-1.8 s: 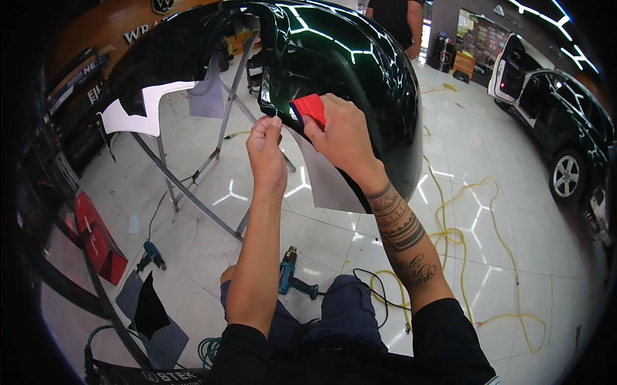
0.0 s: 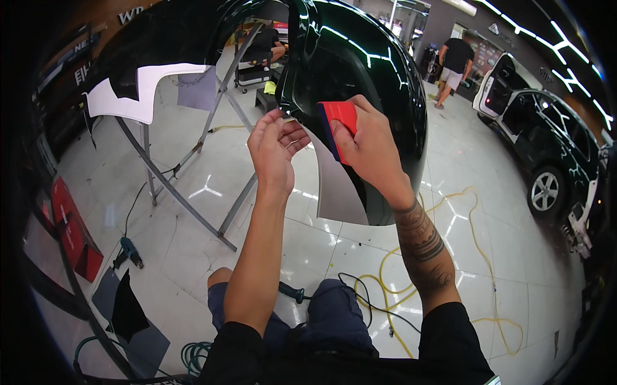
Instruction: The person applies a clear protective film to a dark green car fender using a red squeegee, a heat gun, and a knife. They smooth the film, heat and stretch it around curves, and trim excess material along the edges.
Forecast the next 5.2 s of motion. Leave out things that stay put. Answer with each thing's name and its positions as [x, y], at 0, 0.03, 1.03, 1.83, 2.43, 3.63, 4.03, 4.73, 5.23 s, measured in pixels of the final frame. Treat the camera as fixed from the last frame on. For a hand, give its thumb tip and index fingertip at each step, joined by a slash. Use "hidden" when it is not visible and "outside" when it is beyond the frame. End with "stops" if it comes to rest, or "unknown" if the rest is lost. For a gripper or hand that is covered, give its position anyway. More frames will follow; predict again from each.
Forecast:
red squeegee with blue felt edge: [337, 125] [335, 126] [305, 99] [338, 101] [331, 99] [330, 113] [336, 109] [296, 108] [306, 86]
left hand: [279, 118]/[286, 113] [279, 119]/[287, 114] [275, 111]/[289, 103] [272, 102]/[283, 101] [283, 89]/[285, 94] [272, 84]/[273, 92] [270, 89]/[272, 97] [280, 93]/[284, 95] [280, 92]/[282, 90]
right hand: [330, 126]/[334, 120] [331, 127]/[335, 120] [309, 106]/[317, 101] [330, 88]/[333, 85] [323, 92]/[328, 87] [337, 117]/[313, 98] [334, 109]/[323, 94] [306, 112]/[309, 104] [310, 95]/[319, 86]

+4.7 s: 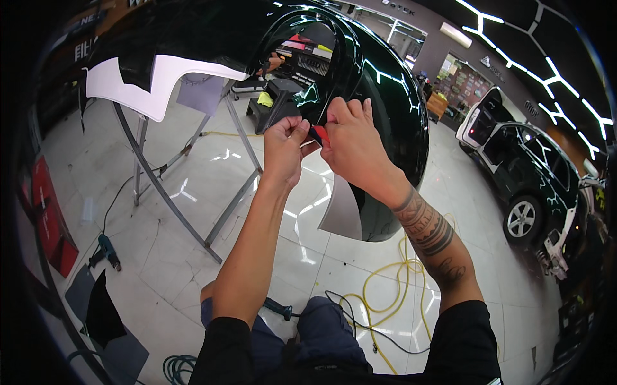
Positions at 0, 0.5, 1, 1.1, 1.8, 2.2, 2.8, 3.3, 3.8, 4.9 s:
red squeegee with blue felt edge: [322, 137] [340, 119] [345, 124] [343, 124] [338, 128] [337, 128] [335, 126] [323, 133] [319, 123] [238, 288]
left hand: [305, 118]/[308, 121] [307, 118]/[309, 115] [308, 128]/[309, 132] [309, 128]/[308, 132] [320, 146]/[318, 148] [320, 139]/[318, 143] [317, 136]/[317, 142] [308, 147]/[300, 135] [315, 155]/[325, 148] [240, 302]/[235, 277]
right hand: [331, 142]/[335, 135] [343, 128]/[352, 121] [345, 127]/[357, 114] [344, 129]/[355, 117] [342, 138]/[351, 130] [343, 139]/[350, 129] [341, 139]/[348, 133] [330, 147]/[337, 136] [330, 138]/[331, 124] [468, 315]/[473, 289]

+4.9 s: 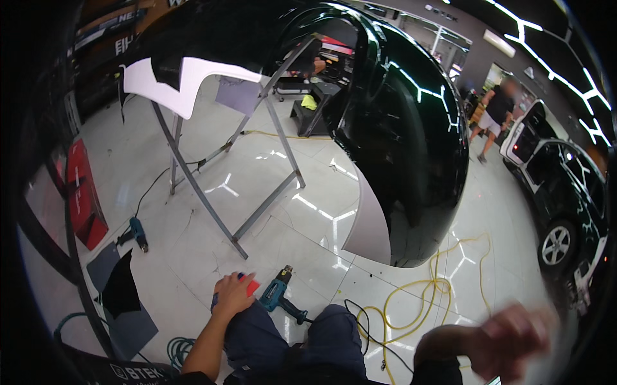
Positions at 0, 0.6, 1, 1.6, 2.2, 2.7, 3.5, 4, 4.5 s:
red squeegee with blue felt edge: [250, 287] [240, 296] [236, 297] [235, 297] [234, 297] [233, 296] [231, 296] [227, 289] [301, 212]
slim metal utility knife: hidden [381, 167] [369, 164] [372, 155] [358, 164] [355, 167] [365, 185] [367, 204] [361, 209]
left hand: [250, 301]/[247, 276] [245, 304]/[238, 289] [241, 303]/[233, 289] [239, 302]/[231, 287] [239, 302]/[231, 288] [238, 302]/[229, 288] [236, 303]/[227, 288] [235, 285]/[229, 282] [316, 161]/[318, 162]
right hand: [464, 353]/[475, 327] [401, 193]/[401, 185] [385, 184]/[389, 184] [383, 182]/[386, 180] [373, 187]/[378, 186] [372, 190]/[377, 193] [379, 207]/[383, 210] [372, 219]/[377, 226] [364, 223]/[369, 229]

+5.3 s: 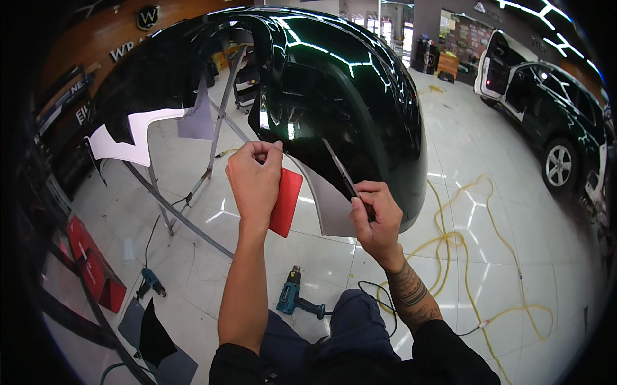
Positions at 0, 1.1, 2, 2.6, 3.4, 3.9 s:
red squeegee with blue felt edge: [284, 202] [239, 238] [273, 307] [307, 255] [304, 51] [331, 54]
slim metal utility knife: [342, 171] [363, 118] hidden hidden hidden hidden
left hand: [276, 143]/[272, 154] [239, 216]/[233, 211] [272, 279]/[268, 281] [285, 224]/[290, 237] [248, 64]/[265, 69] [258, 66]/[266, 66]
right hand: [356, 200]/[356, 198] [374, 150]/[367, 147] outside [300, 268]/[302, 237] [295, 45]/[313, 42] [314, 51]/[324, 47]

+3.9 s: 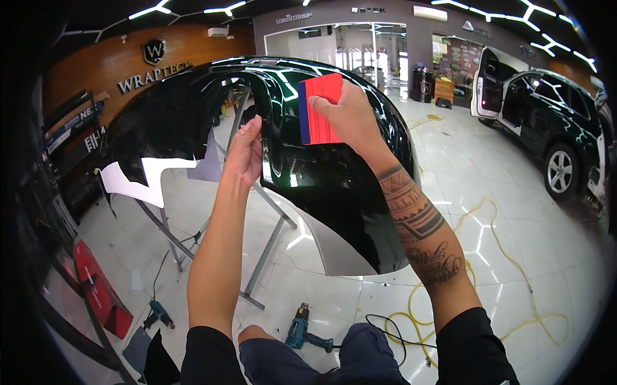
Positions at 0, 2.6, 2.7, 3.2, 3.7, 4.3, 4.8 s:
red squeegee with blue felt edge: [321, 109] [253, 350] stops
small clear syringe: hidden [331, 264] [335, 261] [349, 150] [349, 151] [306, 144] [306, 139]
left hand: [258, 118]/[266, 118] [303, 289]/[299, 285] [300, 288]/[298, 285] [234, 137]/[241, 140] [282, 102]/[273, 99] [286, 112]/[276, 103] [287, 116]/[279, 104]
right hand: [307, 104]/[317, 99] [316, 274]/[310, 271] [337, 258]/[329, 255] [337, 148]/[336, 149] [337, 151]/[336, 152] [297, 144]/[298, 139] [303, 143]/[300, 137]

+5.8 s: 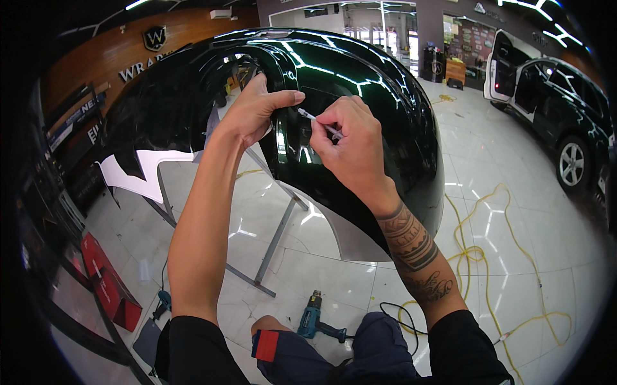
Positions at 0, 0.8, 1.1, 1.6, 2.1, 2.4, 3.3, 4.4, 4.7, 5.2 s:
small clear syringe: [321, 124] [319, 124] [318, 124] [328, 129] [378, 136] [383, 178] [352, 307] hidden hidden hidden
left hand: [302, 96]/[293, 78] [302, 96]/[290, 78] [300, 98]/[290, 78] [299, 103]/[290, 80] [228, 125]/[239, 116] [261, 309]/[263, 309] [251, 347]/[251, 346] [257, 310]/[256, 311] [264, 325]/[257, 323] [266, 318]/[261, 317]
right hand: [319, 125]/[328, 125] [316, 126]/[325, 126] [315, 125]/[324, 126] [326, 128]/[335, 128] [383, 145]/[380, 139] [381, 179]/[376, 160] [349, 304]/[348, 304] [337, 278]/[339, 281] [323, 222]/[322, 220] [321, 214]/[320, 213]

